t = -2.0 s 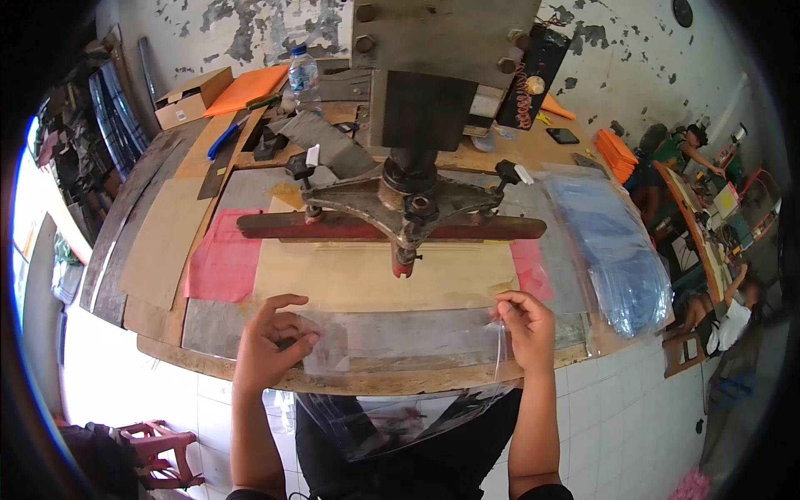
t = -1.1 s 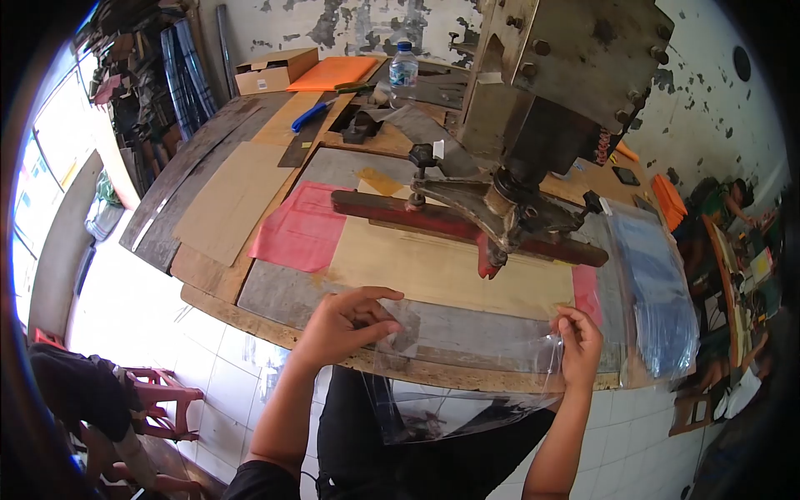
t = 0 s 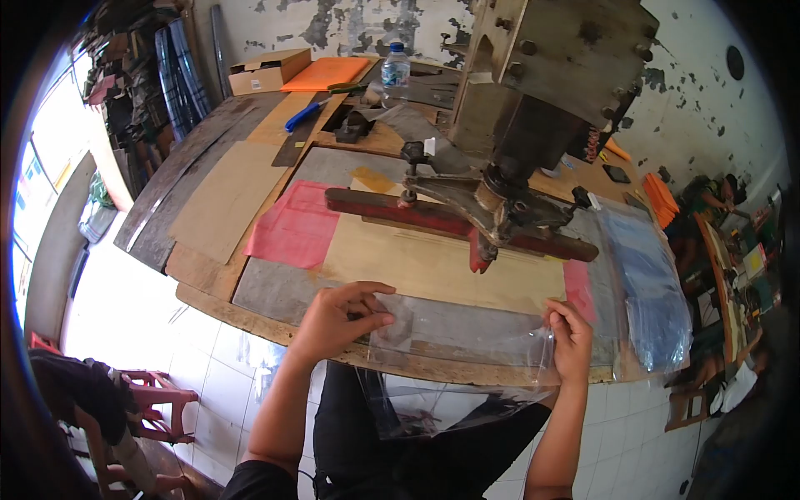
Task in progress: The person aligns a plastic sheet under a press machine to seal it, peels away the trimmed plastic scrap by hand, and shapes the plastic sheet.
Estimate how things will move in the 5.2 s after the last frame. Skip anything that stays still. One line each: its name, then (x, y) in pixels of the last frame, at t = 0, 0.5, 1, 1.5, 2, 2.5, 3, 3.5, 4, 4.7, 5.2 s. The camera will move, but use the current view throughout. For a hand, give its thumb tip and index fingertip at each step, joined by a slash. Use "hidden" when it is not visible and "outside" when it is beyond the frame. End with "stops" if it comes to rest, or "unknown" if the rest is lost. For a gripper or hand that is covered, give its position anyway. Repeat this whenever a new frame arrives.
clear plastic sheet: (458, 365) (464, 361) (465, 368) (464, 367) (468, 365) (467, 365) (456, 379) (458, 362) (460, 352) (472, 335) (466, 334)
left hand: (388, 322)/(388, 296) (383, 320)/(383, 294) (386, 322)/(386, 296) (384, 319)/(384, 293) (385, 317)/(384, 291) (384, 317)/(383, 291) (394, 285)/(383, 261) (386, 267)/(396, 258) (375, 277)/(398, 257) (391, 262)/(407, 246) (395, 257)/(402, 245)
right hand: (553, 313)/(548, 305) (559, 342)/(554, 335) (560, 347)/(560, 342) (558, 332)/(560, 331) (562, 329)/(565, 328) (567, 334)/(572, 323) (544, 295)/(549, 287) (537, 283)/(539, 281) (545, 296)/(536, 285) (550, 287)/(540, 265) (549, 276)/(541, 263)

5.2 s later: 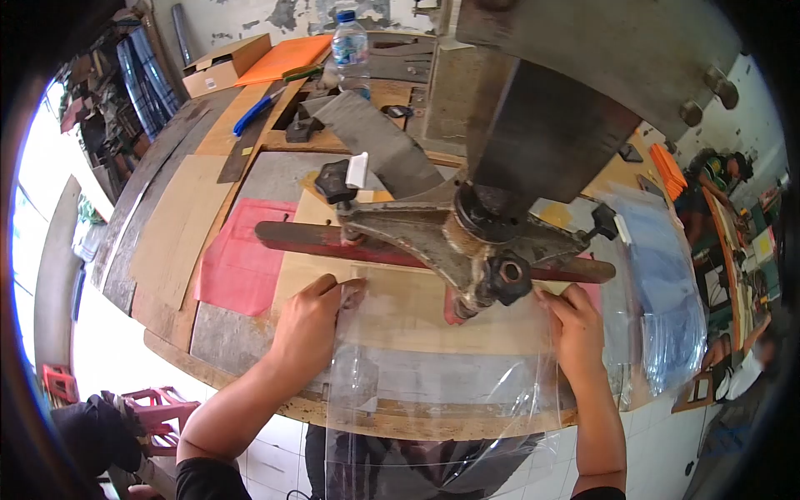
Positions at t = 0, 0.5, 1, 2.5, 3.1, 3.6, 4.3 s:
left hand: (349, 303)/(358, 284) (342, 303)/(358, 281) (332, 307)/(339, 302) unknown
right hand: (553, 306)/(543, 290) (552, 309)/(544, 294) (555, 308)/(546, 289) (584, 378)/(590, 363) (589, 377)/(591, 363) (590, 379)/(594, 367) (600, 378)/(600, 369)

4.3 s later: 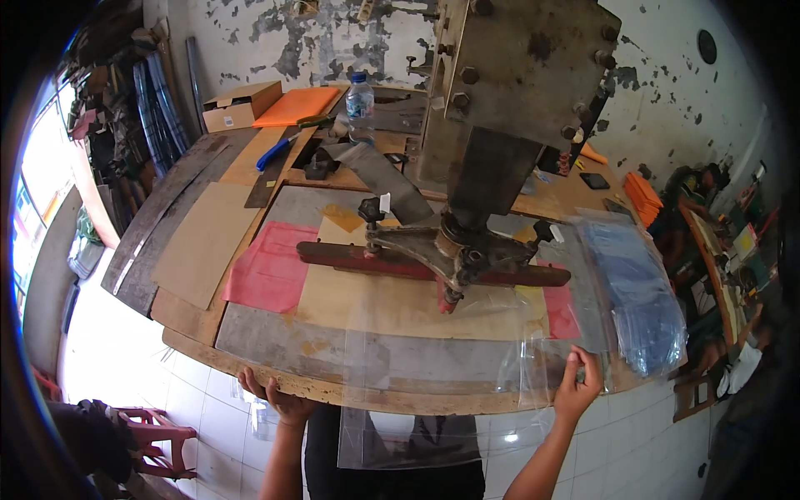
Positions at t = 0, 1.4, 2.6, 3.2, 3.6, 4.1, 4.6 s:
clear plastic sheet: (442, 381) (442, 380) (441, 380) (445, 375) (448, 372) (448, 366) (445, 397)
left hand: (310, 384)/(270, 376) (321, 381)/(271, 379) (312, 380)/(273, 378) (298, 382)/(273, 377) (298, 384)/(274, 376) (297, 385)/(276, 377) (283, 400)/(263, 377)
right hand: (574, 354)/(574, 348) (575, 355)/(574, 350) (575, 354)/(573, 350) (571, 354)/(570, 351) (550, 346)/(554, 335) (531, 316)/(528, 314) (551, 360)/(552, 348)

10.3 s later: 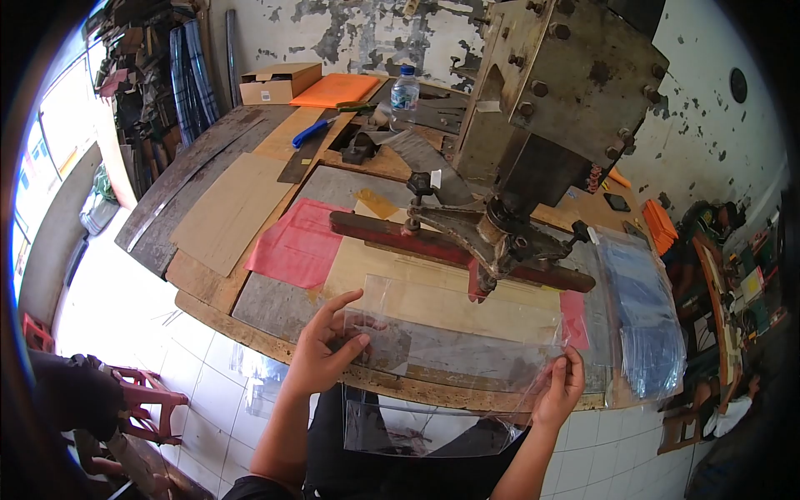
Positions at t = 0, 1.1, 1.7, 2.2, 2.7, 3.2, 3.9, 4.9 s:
clear plastic sheet: (449, 370) (449, 371) (448, 370) (448, 371) (448, 370) (448, 371) (450, 371) (447, 392)
left hand: (365, 338)/(357, 292) (365, 338)/(357, 291) (363, 337)/(357, 292) (363, 338)/(357, 293) (365, 338)/(356, 292) (364, 338)/(357, 292) (364, 334)/(355, 292) (457, 388)/(466, 355)
right hand: (562, 359)/(563, 347) (562, 359)/(562, 347) (563, 358)/(563, 346) (561, 359)/(562, 346) (562, 358)/(563, 345) (561, 360)/(562, 346) (561, 359)/(562, 346) (547, 369)/(548, 353)

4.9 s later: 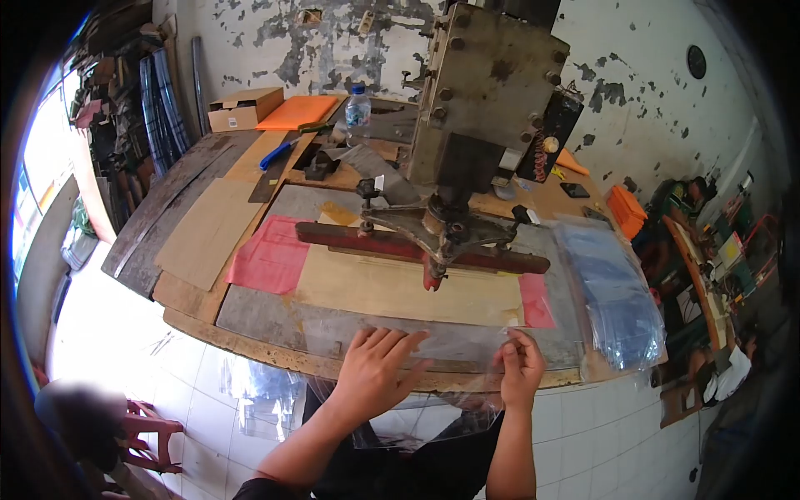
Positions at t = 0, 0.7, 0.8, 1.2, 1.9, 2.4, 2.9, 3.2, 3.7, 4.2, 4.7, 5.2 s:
clear plastic sheet: (412, 372) (407, 382) (405, 382) (399, 386) (401, 389) (403, 388) (424, 388) stops
left hand: (419, 365)/(422, 333) (429, 366)/(422, 363) (429, 369)/(423, 364) (430, 372)/(427, 361) (433, 376)/(425, 359) (435, 378)/(415, 367) (377, 347)/(358, 338) (367, 338)/(356, 328) (355, 325)/(357, 310) (355, 328)/(360, 317) stops
right hand: (507, 344)/(507, 331) (494, 356)/(496, 341) (492, 357)/(501, 337) (462, 370)/(476, 340) (466, 366)/(472, 354) (473, 357)/(476, 352) (511, 331)/(511, 330) (504, 332)/(506, 332) (504, 327)/(499, 330) (509, 327)/(504, 331) stops

